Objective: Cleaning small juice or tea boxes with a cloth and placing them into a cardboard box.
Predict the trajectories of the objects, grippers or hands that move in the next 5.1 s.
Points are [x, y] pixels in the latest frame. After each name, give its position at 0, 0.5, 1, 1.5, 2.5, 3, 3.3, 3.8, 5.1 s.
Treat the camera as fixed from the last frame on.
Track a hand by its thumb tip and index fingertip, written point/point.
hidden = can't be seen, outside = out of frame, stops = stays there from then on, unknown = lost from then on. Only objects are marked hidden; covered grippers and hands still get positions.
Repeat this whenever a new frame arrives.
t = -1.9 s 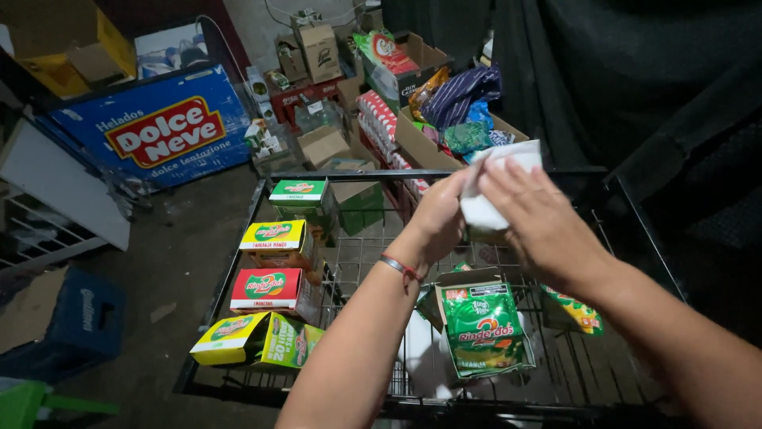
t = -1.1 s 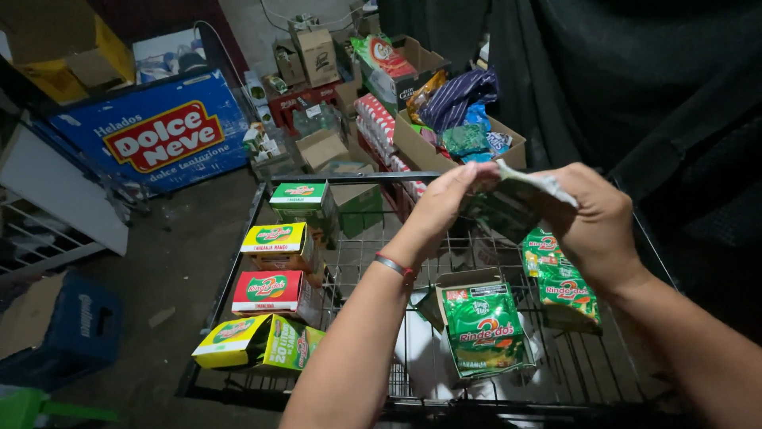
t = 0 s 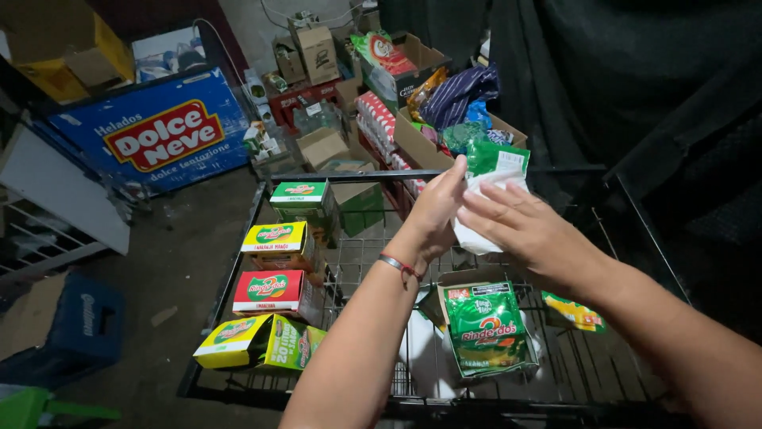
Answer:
white cleaning cloth: [486, 214] [503, 179] [510, 175] [557, 178] [520, 313] [541, 273] [514, 304] [519, 245] [554, 276]
open green cardboard juice box: [482, 324] [482, 324] [482, 324] [482, 324] [482, 324] [493, 326] [485, 288] [487, 288] [517, 324]
green juice sachet: [495, 179] [481, 207] [495, 201] [514, 201] [506, 354] [505, 317] [485, 288] [489, 296] hidden
green juice sachet: [431, 305] [431, 305] [431, 305] [431, 305] [431, 305] [431, 305] [431, 305] [431, 305] [454, 301]
left hand: [465, 164]/[490, 171] [475, 156]/[505, 179] [460, 148]/[518, 164] [446, 151]/[494, 161] [490, 243]/[479, 239] [500, 283]/[498, 286] [492, 259]/[483, 257] [482, 277]/[482, 254] [458, 308]/[450, 273]
right hand: [491, 241]/[463, 217] [486, 228]/[495, 168] [486, 235]/[512, 158] [537, 202]/[532, 200] [528, 357]/[521, 331] [531, 317]/[527, 289] [524, 327]/[501, 305] [516, 290]/[520, 258] [532, 297]/[528, 302]

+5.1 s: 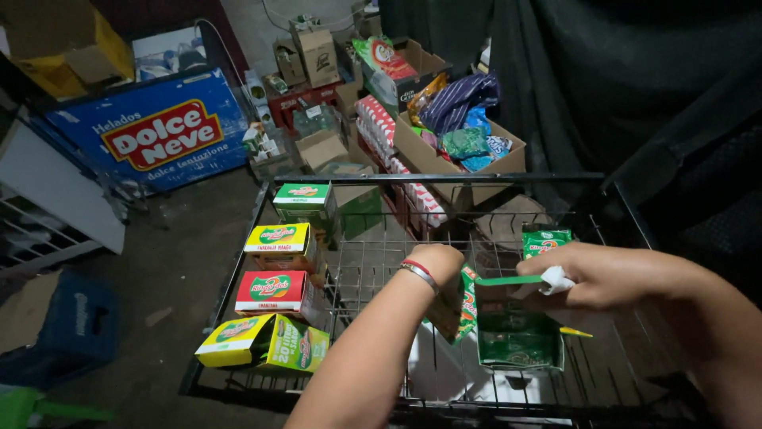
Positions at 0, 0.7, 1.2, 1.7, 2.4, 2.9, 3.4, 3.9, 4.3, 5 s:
white cleaning cloth: [555, 281] [537, 288] [559, 199] [571, 173] [525, 184] [508, 202] [516, 200] [573, 168] [547, 150] [527, 167]
open green cardboard juice box: [519, 328] [531, 345] stops
green juice sachet: [456, 304] [494, 232] [498, 211] [524, 222] [504, 227] [508, 188] [509, 224] [527, 221] [516, 200] [508, 211]
left hand: [458, 312]/[450, 277] [493, 228]/[484, 232] [503, 199]/[501, 186] [511, 198]/[527, 206] [488, 175]/[525, 184] [475, 164]/[509, 176] [491, 190]/[503, 173] [522, 193]/[517, 215] [503, 180]/[521, 180] [489, 165]/[526, 181]
right hand: [533, 301]/[529, 306] [540, 287]/[536, 303] [544, 201]/[571, 217] [572, 188]/[581, 183] [513, 226]/[490, 185] [497, 244]/[475, 204] [524, 222]/[502, 215] [544, 182]/[559, 181] [572, 194]/[547, 164] [520, 212]/[504, 170]

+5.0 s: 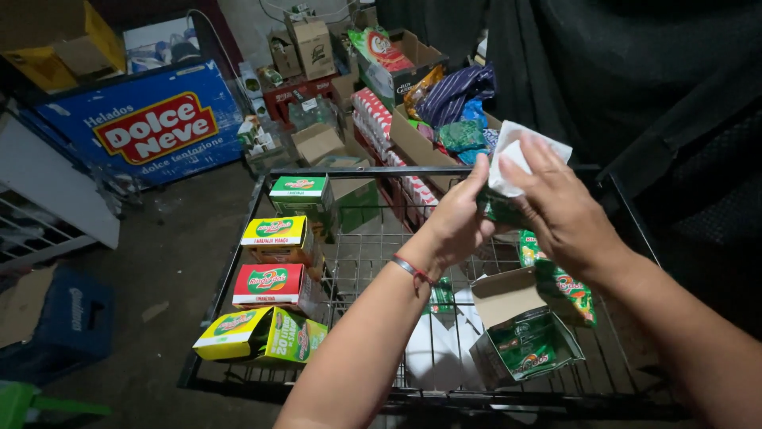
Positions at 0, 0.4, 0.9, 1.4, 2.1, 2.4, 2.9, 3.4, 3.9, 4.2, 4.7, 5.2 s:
white cleaning cloth: [524, 157] [516, 164] [511, 178] [553, 199] [579, 260] [561, 283] [544, 310] [516, 340] [529, 364] [571, 241] [568, 245] [565, 248]
open green cardboard juice box: [524, 330] [524, 330] [524, 330] [524, 330] [524, 330] [515, 335] [516, 331] [511, 322] [508, 323] [517, 328] stops
green juice sachet: [505, 200] [497, 197] [507, 160] [505, 168] [572, 312] [532, 325] [529, 336] [506, 351] [503, 363] [515, 356] stops
green juice sachet: [568, 294] [568, 294] [568, 294] [568, 294] [568, 294] [568, 294] [568, 294] [568, 294] [568, 294] [568, 294] [565, 288] [513, 234]
left hand: [486, 155]/[522, 171] [473, 150]/[522, 157] [468, 147]/[519, 160] [490, 156]/[511, 153] [501, 262]/[534, 247] [513, 302]/[493, 281] [508, 291]/[516, 287] [509, 290]/[517, 288] [507, 293]/[522, 287] [509, 290]/[522, 285] [513, 198]/[521, 251] [522, 234]/[523, 229]
right hand: [517, 202]/[501, 160] [509, 212]/[490, 174] [502, 224]/[480, 188] [565, 175]/[554, 174] [571, 292]/[560, 282] [555, 314]/[554, 308] [556, 331]/[552, 326] [527, 343]/[548, 355] [533, 365]/[554, 365] [545, 206]/[564, 203] [545, 285]/[542, 248] [545, 226]/[533, 216]

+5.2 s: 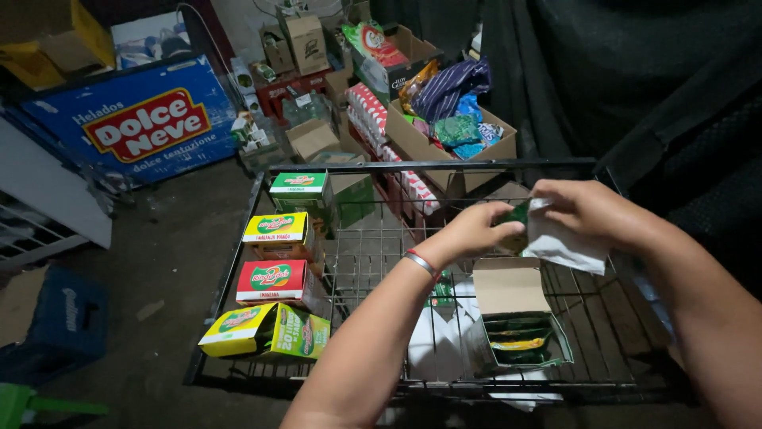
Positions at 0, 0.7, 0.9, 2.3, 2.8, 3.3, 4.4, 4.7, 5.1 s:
white cleaning cloth: [564, 241] [518, 184] [525, 177] [588, 142] [502, 185] [500, 195] [495, 204] [544, 178] [536, 262]
green juice sachet: [519, 226] [510, 168] [499, 187] [521, 187] [500, 167] [502, 163] [494, 171] [516, 212] [528, 299]
left hand: [522, 227]/[522, 222] [481, 166]/[491, 168] [500, 170]/[515, 174] [498, 173]/[507, 184] [467, 150]/[510, 171] [470, 145]/[510, 162] [471, 157]/[493, 165] [476, 164]/[499, 175] [508, 258]/[508, 270]
right hand: [544, 219]/[532, 209] [499, 213]/[489, 210] [499, 216]/[491, 161] [606, 137]/[606, 128] [496, 222]/[468, 207] [490, 232]/[459, 207] [503, 223]/[476, 206] [550, 193]/[538, 175] [551, 288]/[529, 279]

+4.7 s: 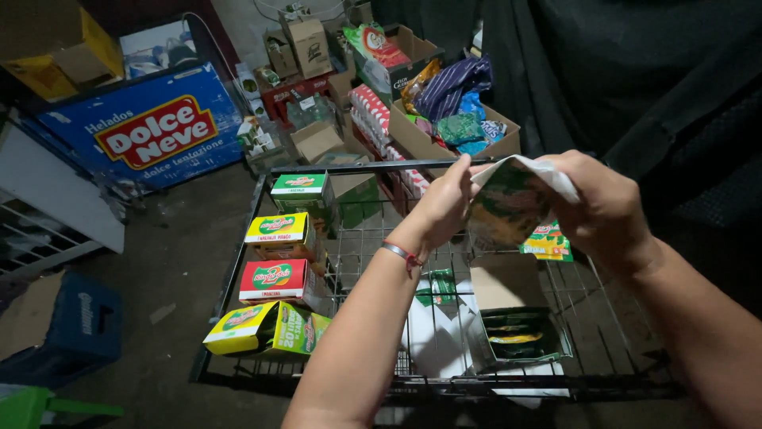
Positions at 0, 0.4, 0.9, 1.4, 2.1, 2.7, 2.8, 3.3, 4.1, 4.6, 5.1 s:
white cleaning cloth: [536, 173] [528, 256] [514, 324] [527, 244] hidden hidden hidden [576, 163] [503, 170] [494, 189] [539, 159]
green juice sachet: [508, 207] [520, 293] [519, 345] [524, 339] stops
green juice sachet: [545, 240] [545, 240] [545, 240] [539, 234] [535, 231] [501, 200] [484, 193] [490, 194] [490, 204] [483, 193] [519, 177]
left hand: [471, 161]/[495, 171] [505, 253]/[506, 266] [497, 279]/[502, 283] [494, 280]/[495, 278] [495, 223]/[507, 234] [496, 169]/[495, 204] [511, 160]/[495, 194] [488, 169]/[495, 186] [480, 153]/[500, 171] [471, 163]/[488, 168] [483, 153]/[513, 165]
right hand: [542, 187]/[530, 170] [544, 281]/[522, 273] [535, 333]/[539, 323] [529, 231]/[553, 237] [542, 258]/[536, 235] [523, 207]/[524, 200] [507, 216]/[505, 215] [606, 142]/[607, 108] [497, 205]/[475, 171] [486, 245]/[465, 189] [519, 184]/[515, 163]

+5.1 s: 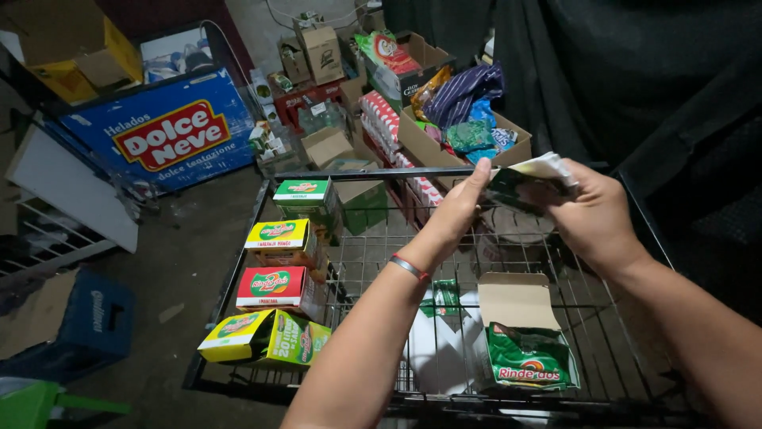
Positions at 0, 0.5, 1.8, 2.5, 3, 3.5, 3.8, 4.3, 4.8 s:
white cleaning cloth: [545, 169] [581, 159] [495, 221] [504, 222] [554, 247] [545, 311] [533, 343] [512, 362] [570, 253]
green juice sachet: [522, 188] [514, 189] [508, 183] [509, 189] [538, 301] [531, 354] [540, 362] [534, 365] [528, 369]
left hand: [487, 161]/[519, 175] [498, 178]/[511, 186] [480, 161]/[500, 179] [493, 166]/[507, 177] [520, 238]/[518, 259] [523, 280]/[517, 291] [521, 298]/[515, 301] [528, 291]/[521, 293] [488, 319]/[540, 303]
right hand: [524, 194]/[521, 173] [580, 153]/[572, 132] [507, 219]/[469, 200] [518, 224]/[489, 206] [548, 279]/[515, 268] [550, 344]/[536, 323] [552, 354]/[546, 355] [543, 385]/[559, 379] [584, 225]/[573, 252]

